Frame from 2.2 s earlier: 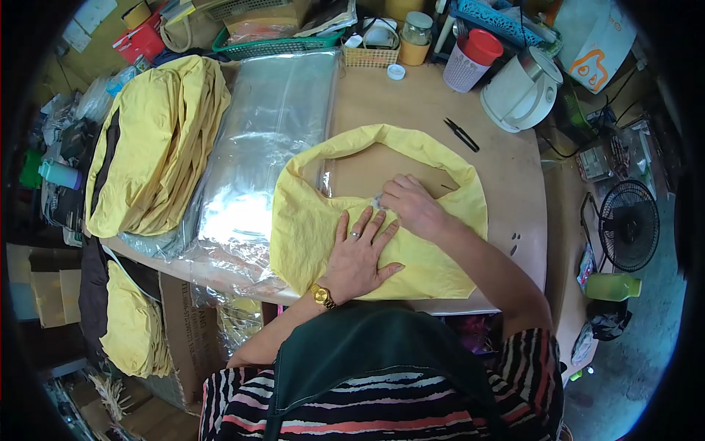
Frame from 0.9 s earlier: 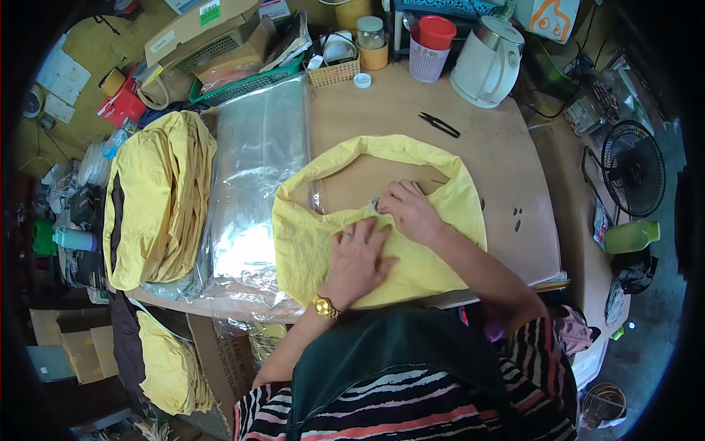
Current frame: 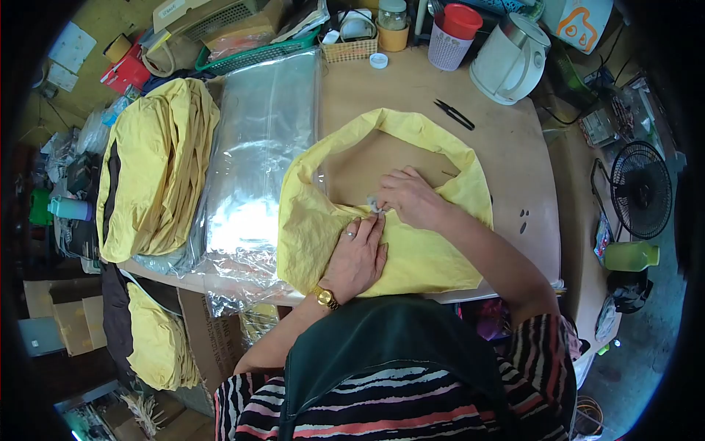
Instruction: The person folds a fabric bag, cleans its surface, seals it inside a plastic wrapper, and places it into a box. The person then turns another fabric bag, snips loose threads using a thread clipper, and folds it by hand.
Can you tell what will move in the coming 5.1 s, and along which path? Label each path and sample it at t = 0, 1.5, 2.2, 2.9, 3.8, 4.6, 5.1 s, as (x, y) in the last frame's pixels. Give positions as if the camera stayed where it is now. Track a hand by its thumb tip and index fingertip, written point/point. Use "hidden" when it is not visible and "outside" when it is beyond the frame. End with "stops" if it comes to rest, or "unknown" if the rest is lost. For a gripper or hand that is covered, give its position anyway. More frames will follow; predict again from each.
yellow fabric bag: (388, 249) (397, 209) (410, 203) (405, 198) (428, 184) stops
small grey cleaning cloth: (376, 205) (357, 70) stops
left hand: (382, 249)/(378, 218) (392, 231)/(390, 190) (302, 258)/(310, 246) (375, 290)/(364, 241) (243, 247)/(233, 223) (230, 196)/(227, 187) (219, 199)/(220, 194)
right hand: (388, 207)/(386, 209) (453, 201)/(468, 166) (462, 207)/(470, 168) (393, 214)/(396, 173) (215, 248)/(212, 243) (260, 278)/(243, 250) (257, 274)/(242, 252)

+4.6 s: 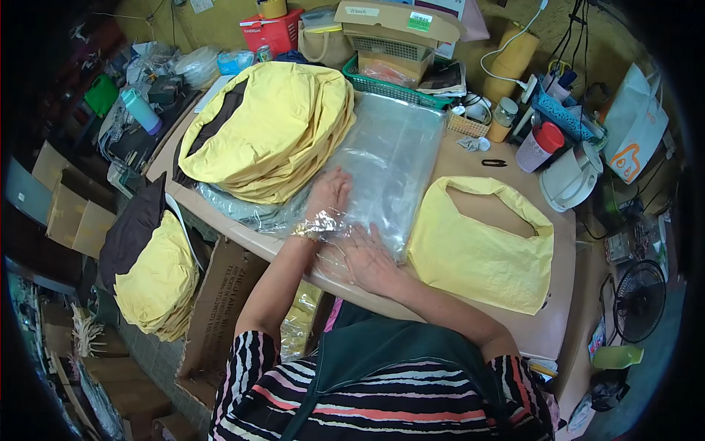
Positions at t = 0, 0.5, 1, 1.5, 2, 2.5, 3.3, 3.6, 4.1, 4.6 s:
clear plastic wrapper: (374, 187) (372, 187) (371, 186) (368, 185) (369, 185) (367, 191) (327, 220) (361, 238) (405, 288) (448, 280)
left hand: (349, 188)/(348, 179) (336, 185)/(335, 182) (339, 201)/(336, 187) (325, 208)/(317, 182) (317, 241)/(325, 229) (319, 274)/(312, 274) (398, 277)/(408, 266) (494, 251)/(487, 210) (481, 304)/(472, 290) (462, 271)/(470, 236)
right hand: (347, 265)/(343, 235) (344, 260)/(338, 237) (347, 239)/(350, 200) (329, 227)/(346, 187) (330, 221)/(336, 191) (326, 257)/(322, 241) (397, 241)/(382, 240) (473, 269)/(468, 256) (501, 265)/(502, 263) (552, 271)/(552, 265)

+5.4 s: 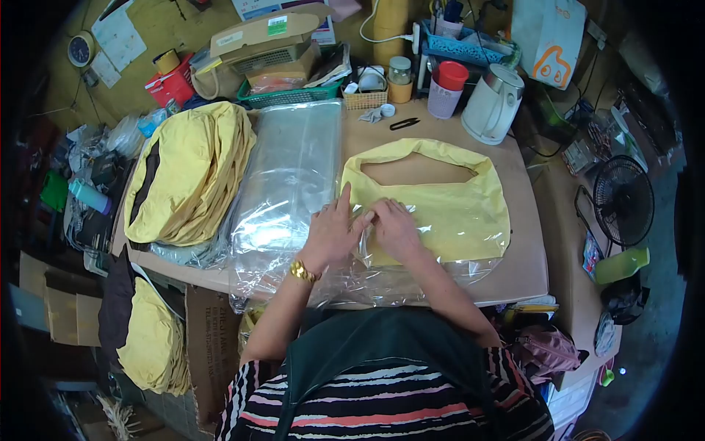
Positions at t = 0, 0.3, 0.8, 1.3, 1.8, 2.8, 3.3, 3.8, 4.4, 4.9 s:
clear plastic wrapper: (391, 265) (389, 260) (390, 261) (387, 262) (386, 266) (386, 261) (376, 265) (333, 267) (371, 258) (363, 243)
left hand: (369, 220)/(347, 198) (351, 204)/(355, 203) (366, 209)/(376, 228) (350, 211)/(352, 219) (343, 212)/(345, 223) (349, 218)/(350, 230) (359, 235)/(363, 245) (278, 173)/(276, 189) (283, 224)/(296, 219) (254, 208)/(273, 201)
right hand: (370, 219)/(372, 206) (386, 207)/(391, 207) (354, 228)/(366, 232) (370, 211)/(373, 224) (379, 215)/(382, 222) (371, 216)/(373, 229) (376, 222)/(377, 230) (424, 307)/(417, 288) (490, 228)/(478, 232) (455, 240)/(447, 243)

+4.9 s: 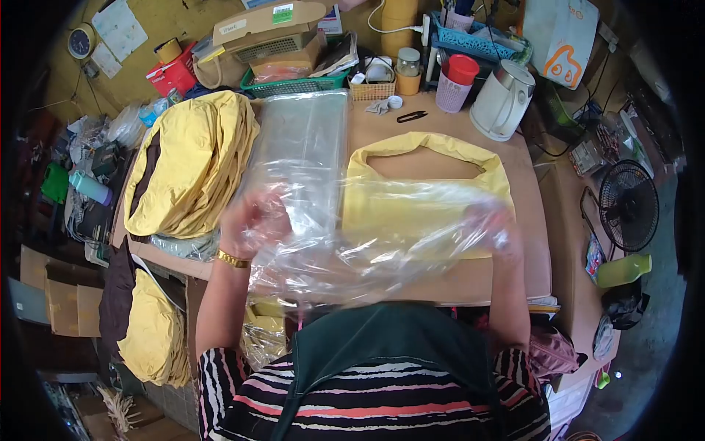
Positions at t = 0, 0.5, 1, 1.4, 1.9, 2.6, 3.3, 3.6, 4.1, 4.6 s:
yellow fabric bag: (427, 209) (427, 209) (427, 209) (427, 209) (427, 209) (427, 209) (432, 217) (433, 221) (428, 216) (416, 219)
clear plastic wrapper: (369, 240) (379, 246) (349, 235) (359, 230) (390, 238) (321, 136) (400, 151) (392, 147) (395, 139) (361, 174)
left hand: (257, 203)/(277, 196) (295, 220)/(305, 223) (249, 187)/(262, 191) (251, 216)/(271, 205) (297, 260)/(311, 253) (204, 186)/(229, 172) (441, 235)/(419, 217) (422, 234)/(394, 212) (419, 228)/(388, 196) (303, 211)/(287, 176)
right hand: (463, 240)/(454, 242) (470, 229)/(464, 231) (438, 249)/(432, 249) (441, 263)/(438, 267) (504, 210)/(489, 208) (468, 176)/(465, 159) (467, 248)/(482, 224) (497, 262)/(488, 241) (493, 248)/(486, 240) (411, 199)/(410, 195)

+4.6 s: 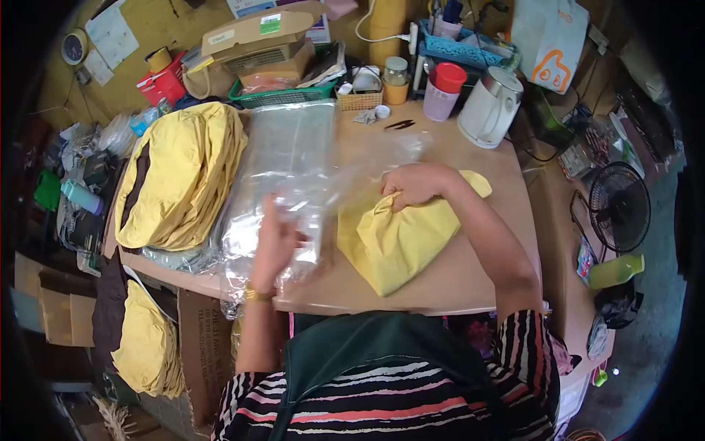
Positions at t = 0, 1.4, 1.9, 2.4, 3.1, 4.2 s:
yellow fabric bag: (402, 232) (338, 123) (457, 199) (424, 239) (439, 205) (431, 237)
clear plastic wrapper: (347, 187) (341, 149) (432, 199) (418, 232) (456, 226) (443, 242)
left hand: (291, 225)/(274, 190) (384, 235)/(419, 233) (399, 296)/(401, 278) (443, 166)/(424, 135) (535, 324)/(548, 315) (363, 241)/(358, 228)
right hand: (398, 211)/(397, 207) (379, 138)/(372, 130) (431, 187)/(441, 171) (369, 241)/(359, 211) (404, 194)/(417, 159) (379, 252)/(371, 219)

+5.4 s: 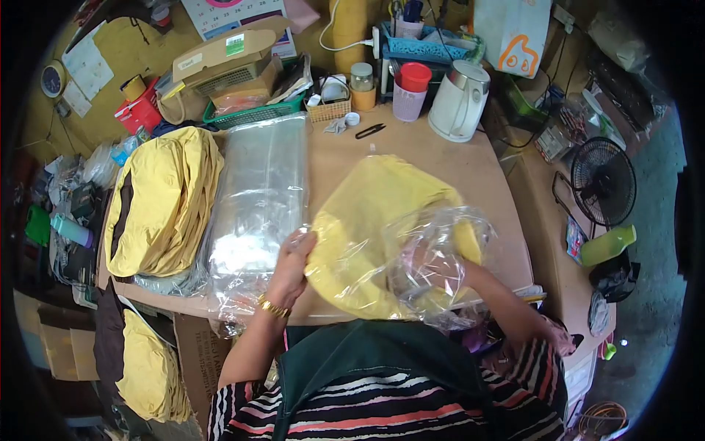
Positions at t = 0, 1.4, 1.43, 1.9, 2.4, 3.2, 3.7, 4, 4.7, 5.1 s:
yellow fabric bag: (380, 237) (292, 235) (290, 234) (286, 236) (290, 228) (275, 248) (288, 243) (290, 242) (275, 247) (268, 237)
clear plastic wrapper: (402, 243) (350, 224) (348, 221) (341, 225) (359, 222) (298, 236) (322, 227) (330, 213) (319, 223) (302, 237)
left hand: (318, 235)/(326, 235) (285, 210)/(267, 189) (279, 200)/(262, 179) (264, 147)/(255, 138) (418, 209)/(423, 192) (268, 207)/(265, 195) (210, 178)/(203, 164) (203, 153)/(189, 146) (160, 104)/(182, 91) (380, 197)/(381, 135)
right hand: (420, 267)/(408, 242) (457, 196)/(475, 186) (457, 198)/(474, 190) (442, 230)/(442, 227) (466, 187)/(435, 192) (361, 244)/(370, 241) (460, 193)/(471, 181) (475, 157)/(479, 155) (499, 151)/(493, 161) (372, 181)/(375, 178)

